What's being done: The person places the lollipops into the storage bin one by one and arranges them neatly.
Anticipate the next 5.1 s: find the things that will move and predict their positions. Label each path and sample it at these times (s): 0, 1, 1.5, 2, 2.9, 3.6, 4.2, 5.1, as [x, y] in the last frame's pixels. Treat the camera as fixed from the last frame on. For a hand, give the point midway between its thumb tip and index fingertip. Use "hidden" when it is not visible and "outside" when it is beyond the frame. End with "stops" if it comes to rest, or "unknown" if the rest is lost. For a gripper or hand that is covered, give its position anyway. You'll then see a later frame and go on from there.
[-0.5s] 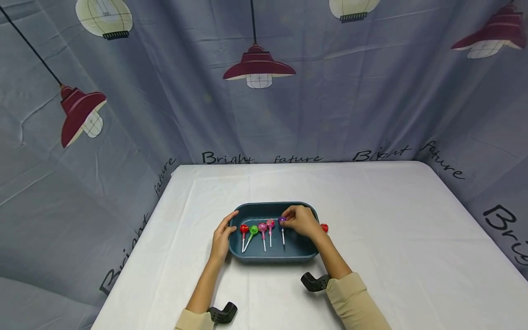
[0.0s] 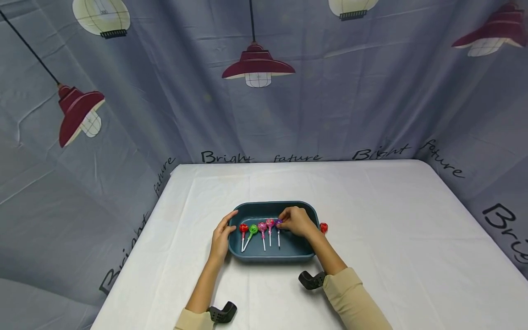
red lollipop: [324, 229] [324, 229] [324, 229] [324, 229] [324, 229] [323, 232] [329, 233] [318, 207]
right hand: [285, 224] [285, 223] [289, 222] [311, 200] [335, 214] [328, 227] [332, 227] [325, 201]

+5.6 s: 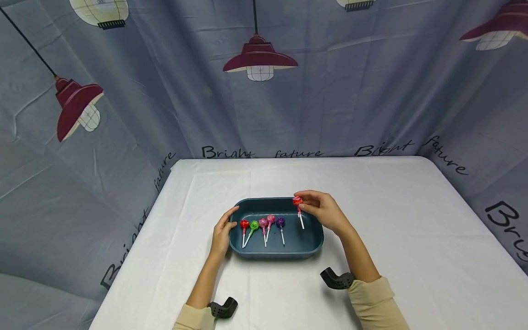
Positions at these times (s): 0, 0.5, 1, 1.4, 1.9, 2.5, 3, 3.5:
red lollipop: [299, 207] [292, 215] [291, 222] stops
right hand: [304, 201] [296, 208] [295, 215] stops

